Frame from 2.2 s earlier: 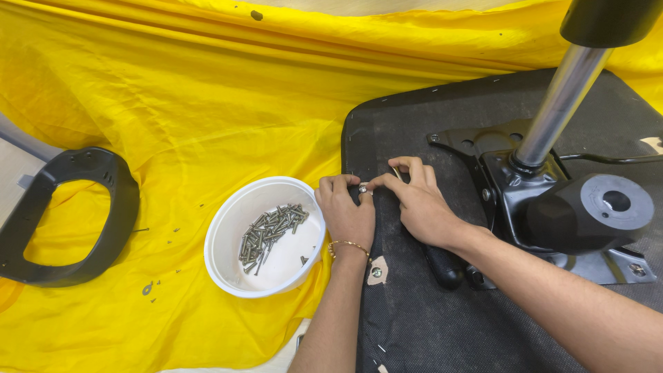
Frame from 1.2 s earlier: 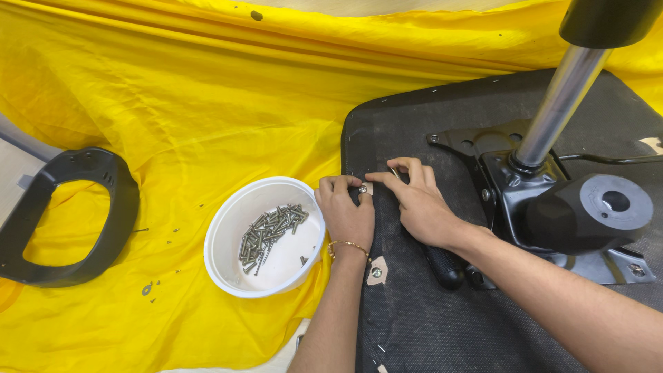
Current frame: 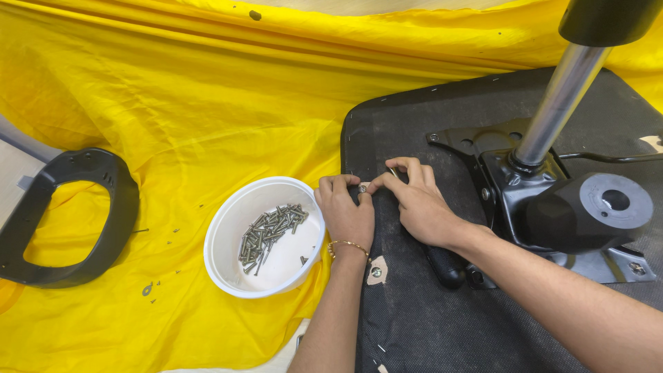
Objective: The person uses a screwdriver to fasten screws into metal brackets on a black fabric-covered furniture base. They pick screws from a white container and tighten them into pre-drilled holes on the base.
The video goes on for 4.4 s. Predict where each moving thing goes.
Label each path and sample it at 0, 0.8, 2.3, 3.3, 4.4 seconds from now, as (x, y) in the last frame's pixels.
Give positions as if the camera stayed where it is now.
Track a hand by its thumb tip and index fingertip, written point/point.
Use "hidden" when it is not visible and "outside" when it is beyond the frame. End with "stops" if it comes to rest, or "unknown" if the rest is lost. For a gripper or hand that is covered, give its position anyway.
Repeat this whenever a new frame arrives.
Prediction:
left hand: (364, 194)/(357, 184) (363, 191)/(357, 184) (363, 179)/(336, 190) (364, 182)/(336, 192) (367, 184)/(335, 186)
right hand: (410, 204)/(371, 189) (409, 203)/(370, 177) (403, 196)/(393, 156) (400, 197)/(387, 162) (398, 198)/(387, 165)

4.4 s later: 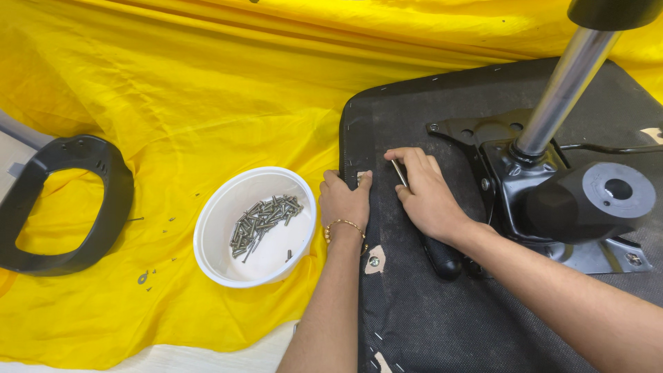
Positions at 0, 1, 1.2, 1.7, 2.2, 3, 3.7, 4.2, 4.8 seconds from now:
black-handled screwdriver: (439, 252) (428, 217) (430, 204) (446, 125) (440, 111) (407, 123) (382, 115) (347, 120) (355, 105)
silver screw: (360, 178) hidden hidden (373, 172) (368, 174) (361, 179) stops
left hand: (368, 174)/(335, 176) (368, 175)/(341, 172) (367, 175)/(342, 172) (363, 175)/(341, 172) (378, 184)/(362, 174) (378, 186)/(354, 173) (370, 182)/(358, 176) stops
right hand: (399, 188)/(388, 154) (434, 254)/(433, 192) (440, 229)/(441, 188) (440, 137)/(475, 88) (439, 109)/(471, 61) (407, 129)/(411, 77) (371, 126)/(366, 52) (329, 137)/(325, 86) (331, 112)/(338, 72)

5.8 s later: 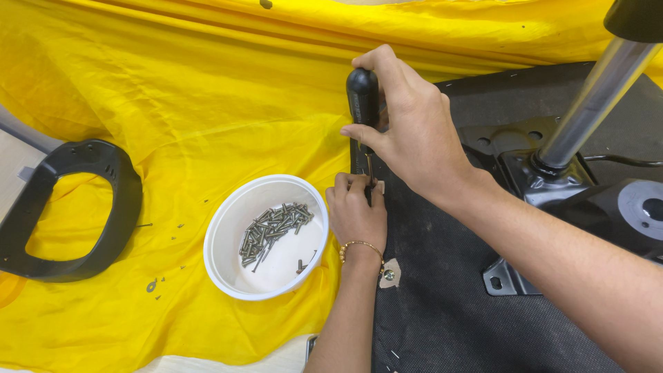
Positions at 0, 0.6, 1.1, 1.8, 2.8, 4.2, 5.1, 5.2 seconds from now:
black-handled screwdriver: (364, 110) (369, 118) (369, 120) (364, 126) (381, 117) (365, 115) stops
right hand: (344, 128)/(362, 67) (363, 132)/(355, 74) (354, 140)/(366, 84) (370, 143)/(347, 88) (365, 136)/(373, 70) (367, 143)/(356, 63) (353, 112)/(335, 67) (356, 110)/(340, 64)

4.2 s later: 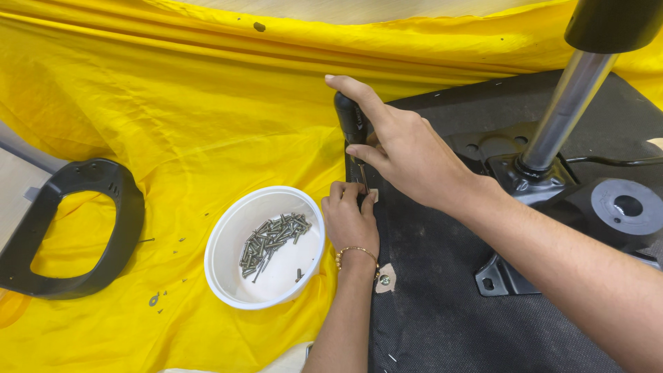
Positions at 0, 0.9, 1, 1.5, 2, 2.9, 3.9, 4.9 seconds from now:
black-handled screwdriver: (353, 128) (347, 131) (348, 130) (345, 125) (338, 130) (339, 138) (364, 118) (347, 134)
right hand: (356, 155)/(343, 81) (340, 126)/(321, 86) (343, 124)/(325, 83) (346, 136)/(321, 89) (333, 144)/(312, 94) (340, 154)/(311, 105) (350, 131)/(356, 76) (331, 147)/(323, 98)

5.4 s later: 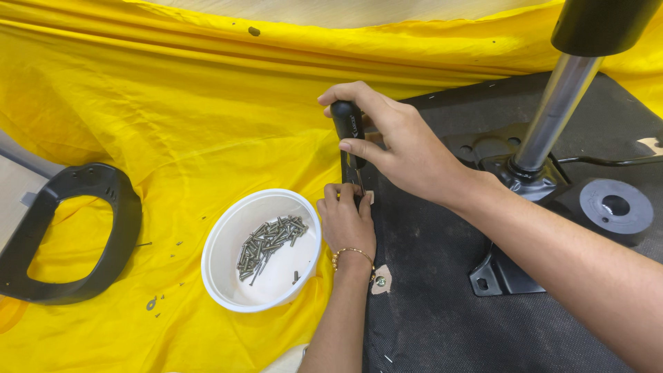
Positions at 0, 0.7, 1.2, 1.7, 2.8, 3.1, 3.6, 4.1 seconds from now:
black-handled screwdriver: (349, 131) (340, 137) (343, 137) (350, 136) (345, 149) (361, 129) (346, 135) (351, 115)
right hand: (338, 144)/(322, 100) (344, 160)/(316, 102) (351, 158)/(324, 97) (355, 160)/(337, 103) (343, 161)/(335, 111) (340, 132)/(356, 115) (300, 146)/(319, 153) (313, 108)/(334, 119)

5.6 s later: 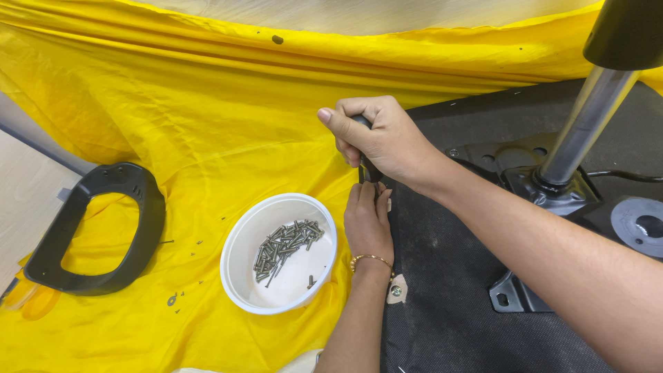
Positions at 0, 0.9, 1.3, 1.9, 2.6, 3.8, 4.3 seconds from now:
black-handled screwdriver: (366, 155) (357, 148) (370, 169) (362, 149) (362, 150) (379, 159) (372, 165)
left hand: (387, 189)/(380, 191) (386, 194)/(378, 182) (385, 194)/(378, 196) (385, 192)/(379, 194) (384, 196)/(378, 196) (392, 199)/(381, 194) (386, 205)/(381, 192)
right hand: (324, 115)/(347, 151) (330, 120)/(348, 155) (328, 146)/(349, 178) (341, 106)/(357, 155) (342, 107)/(355, 160) (348, 133)/(374, 168) (339, 145)/(365, 179)

